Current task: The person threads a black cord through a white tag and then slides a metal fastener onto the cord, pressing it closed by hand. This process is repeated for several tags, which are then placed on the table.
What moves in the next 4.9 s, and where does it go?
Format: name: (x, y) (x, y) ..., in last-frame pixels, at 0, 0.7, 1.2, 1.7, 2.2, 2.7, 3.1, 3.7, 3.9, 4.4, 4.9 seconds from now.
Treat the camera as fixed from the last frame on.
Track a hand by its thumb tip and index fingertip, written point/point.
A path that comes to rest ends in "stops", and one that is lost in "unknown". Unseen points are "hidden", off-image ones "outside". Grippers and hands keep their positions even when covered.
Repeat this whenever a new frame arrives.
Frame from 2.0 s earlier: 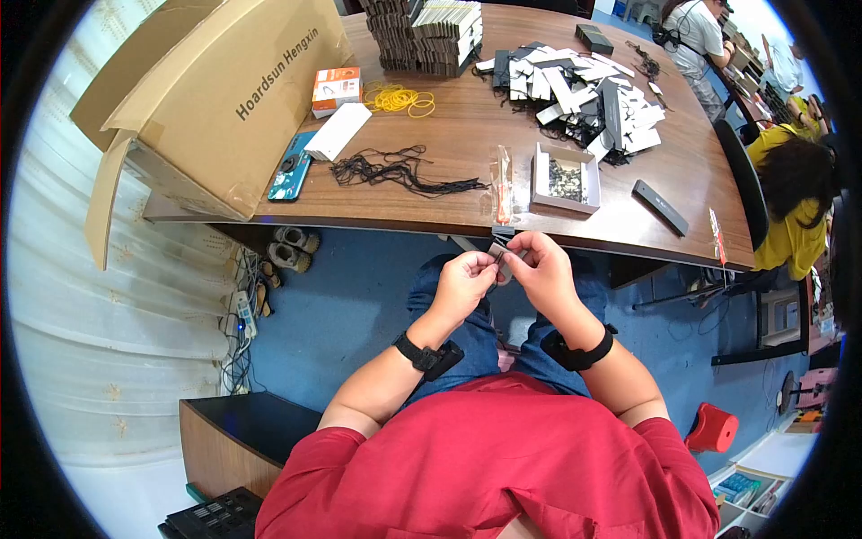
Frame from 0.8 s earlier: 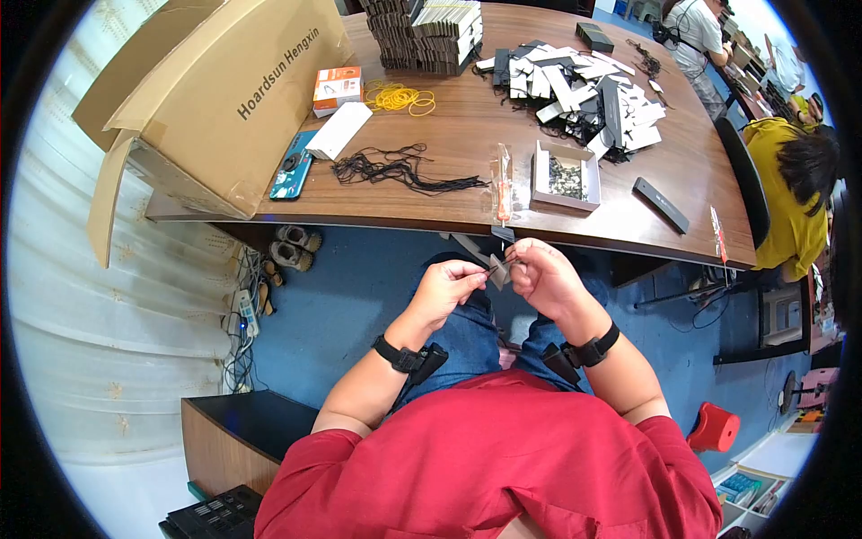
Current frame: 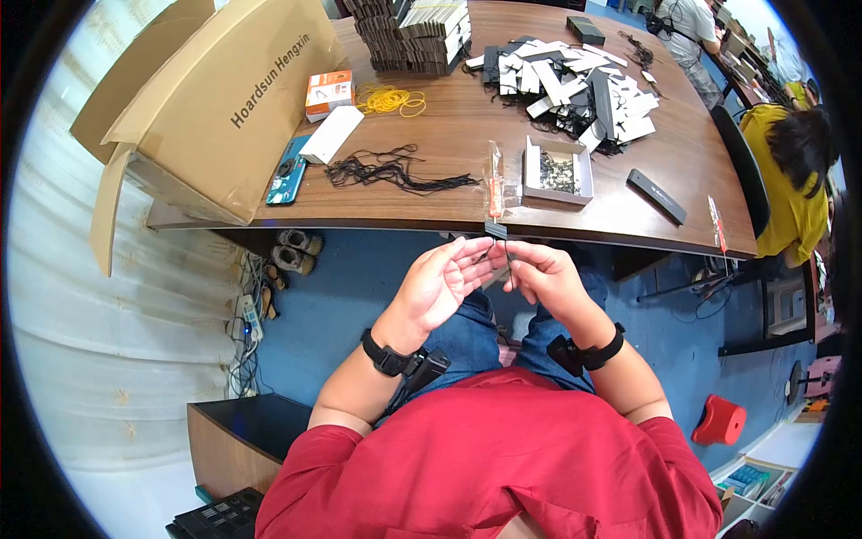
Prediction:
black and white tag: (497, 274) (499, 279) (500, 305) (516, 297) (621, 116) (589, 76) stops
black cord: (508, 260) (525, 263) (565, 223) hidden hidden hidden hidden hidden hidden hidden hidden
left hand: (457, 240)/(492, 240) (497, 282)/(499, 243) (507, 292)/(521, 285) (513, 305)/(516, 304) (473, 298)/(515, 240) (473, 515)/(501, 492) (428, 519)/(453, 491) (349, 204)/(345, 188) (338, 179)/(327, 179) (324, 150)/(315, 151) (299, 147)/(298, 147)
right hand: (513, 266)/(498, 250) (518, 261)/(511, 262) (581, 204)/(582, 201) (534, 296)/(524, 273) (611, 94)/(606, 99) (624, 96)/(634, 87) (553, 170)/(554, 136) (583, 240)/(577, 225) stops

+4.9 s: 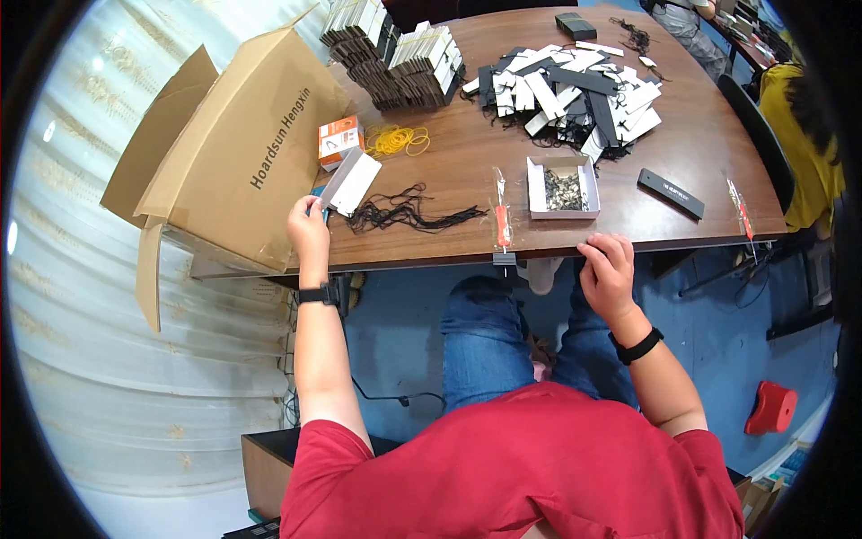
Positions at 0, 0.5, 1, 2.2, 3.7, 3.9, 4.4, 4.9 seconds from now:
black and white tag: (339, 179) (497, 298) (516, 293) (512, 278) (500, 286) (505, 277) stops
black cord: hidden hidden hidden hidden hidden (422, 236) (512, 344) (517, 341)
left hand: (315, 201)/(315, 201) (469, 296)/(460, 281) (499, 290)/(496, 285) (492, 276)/(486, 276) (475, 267)/(474, 262) (420, 238)/(422, 235) (512, 314)/(514, 273) (523, 305)/(521, 299)
right hand: (592, 261)/(586, 246) (522, 309)/(526, 294) (522, 301)/(526, 298) (520, 289)/(525, 287) (500, 273)/(500, 276) (567, 256)/(568, 255) (553, 352)/(559, 343) (548, 287)/(548, 281)

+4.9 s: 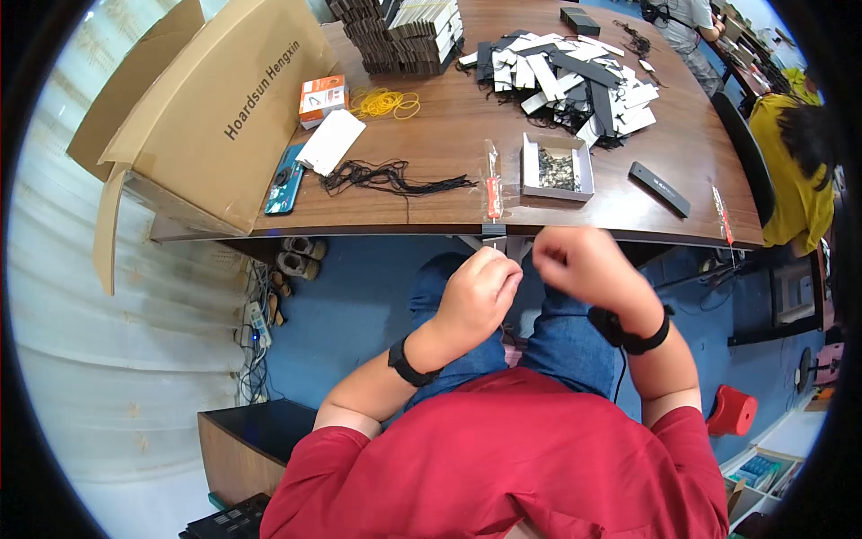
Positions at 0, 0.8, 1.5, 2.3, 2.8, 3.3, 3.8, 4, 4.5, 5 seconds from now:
black cord: (509, 317) (512, 322) (515, 326) (517, 308) (506, 306) (510, 310) (509, 312) (512, 312) (522, 311) (514, 269)
left hand: (517, 279)/(516, 273) (527, 340)/(532, 328) (515, 290)/(519, 273) (523, 294)/(525, 283) (507, 276)/(512, 273) (512, 281)/(516, 278) (512, 286)/(515, 285) (512, 287)/(515, 286) (519, 286)/(525, 283) (509, 271)/(515, 272)
right hand: (545, 262)/(545, 256) (565, 164)/(568, 166) (527, 313)/(529, 308) (551, 268)/(545, 264) (538, 281)/(539, 255) (533, 282)/(533, 243) (519, 295)/(524, 284) (526, 291)/(534, 286) (541, 284)/(547, 278) (524, 287)/(520, 275)

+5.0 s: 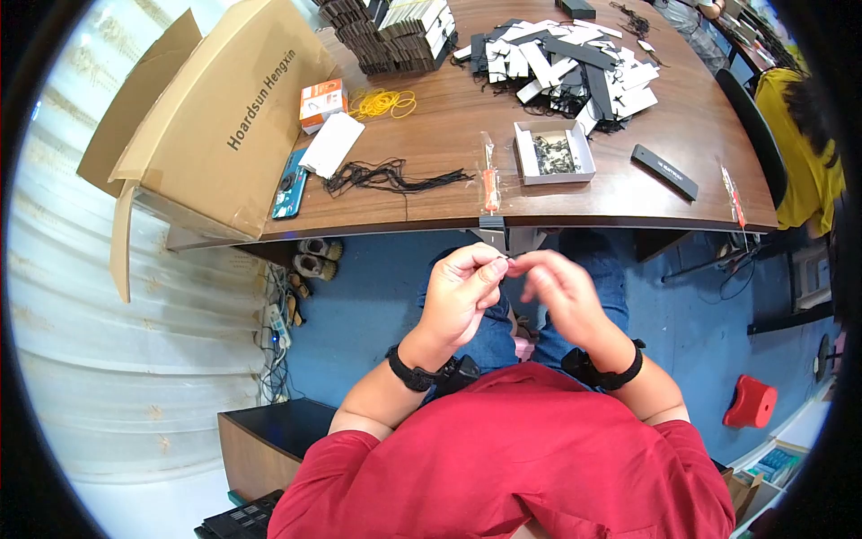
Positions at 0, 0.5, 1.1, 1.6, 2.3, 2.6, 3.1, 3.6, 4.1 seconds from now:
black cord: (506, 261) (328, 221) (514, 272) (525, 262) (508, 271) (518, 262) stops
small metal fastener: (509, 259) (514, 261) (520, 264) (533, 259) (510, 248) (522, 260) stops
left hand: (499, 264)/(506, 264) (319, 233)/(333, 230) (511, 268)/(517, 266) (523, 264)/(526, 260) (499, 253)/(507, 249) (513, 266)/(517, 264) (515, 273)/(516, 272) stops
right hand: (519, 280)/(514, 267) (539, 290)/(529, 296) (517, 288)/(523, 276) (545, 264)/(549, 257) (514, 280)/(515, 265) (529, 268)/(533, 260) (533, 269)/(536, 238) (532, 274)/(535, 249) (541, 264)/(538, 251)

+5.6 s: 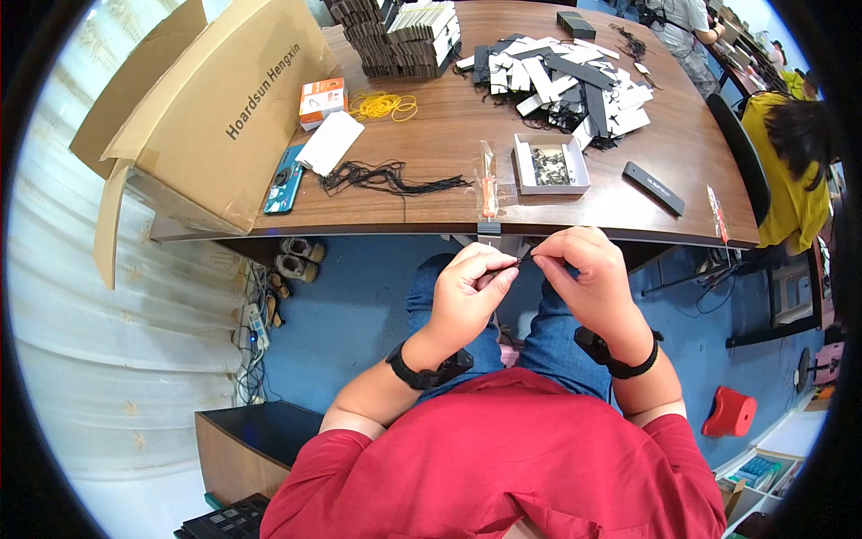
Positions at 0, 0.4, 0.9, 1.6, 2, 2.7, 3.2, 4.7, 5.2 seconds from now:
black cord: (516, 265) (511, 269) (517, 277) (531, 277) (521, 287) (511, 282) (516, 289) (523, 256) (523, 258)
left hand: (511, 274)/(513, 267) (504, 256)/(511, 267) (522, 287)/(525, 278) (531, 282)/(529, 279) (522, 293)/(526, 291) (507, 283)/(511, 276) (512, 296)/(513, 291) (512, 258)/(522, 254) (517, 264)/(518, 250)
right hand: (542, 262)/(544, 255) (536, 283)/(540, 282) (535, 285)/(533, 274) (545, 280)/(549, 276) (537, 292)/(543, 289) (522, 272)/(520, 282) (524, 287)/(535, 294) (535, 264)/(537, 252) (533, 262)/(539, 253)

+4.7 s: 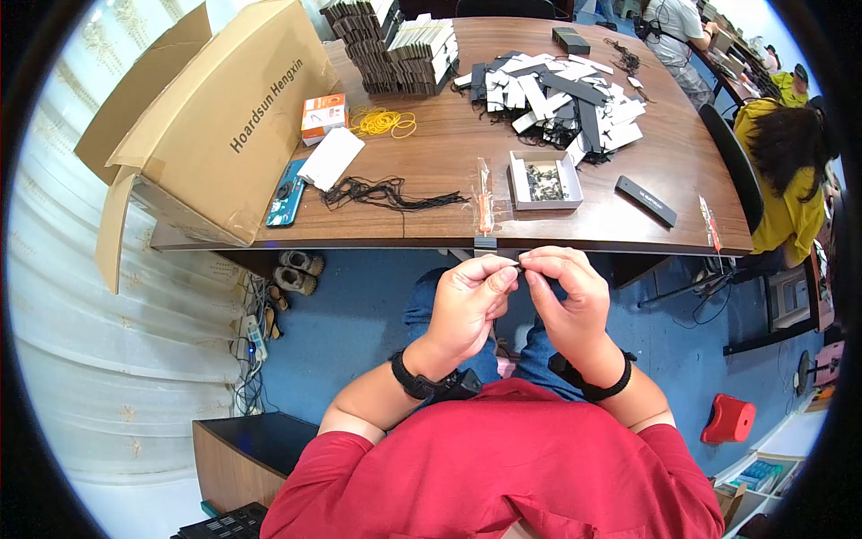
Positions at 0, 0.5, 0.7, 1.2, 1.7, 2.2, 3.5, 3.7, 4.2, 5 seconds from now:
black cord: (517, 268) (517, 270) (523, 273) (524, 275) (533, 272) (539, 273) (528, 273) (520, 272) (495, 294) (492, 300)
small metal fastener: (521, 267) (521, 267) (526, 273) (532, 273) (539, 272) (545, 272) hidden hidden hidden hidden
left hand: (506, 271)/(516, 267) (511, 276)/(512, 263) (513, 281)/(519, 266) (513, 281)/(519, 268) (524, 279)/(528, 269) (534, 282)/(534, 273) (524, 279)/(522, 274) (511, 280)/(512, 276) (491, 292)/(489, 295) (489, 302)/(490, 298)
right hand: (528, 276)/(530, 265) (527, 274)/(532, 265) (528, 271)/(525, 279) (528, 282)/(532, 276) (548, 281)/(556, 274) (568, 261)/(554, 252) (539, 280)/(538, 270) (542, 275)/(542, 267) (497, 304)/(491, 279) (496, 303)/(502, 300)

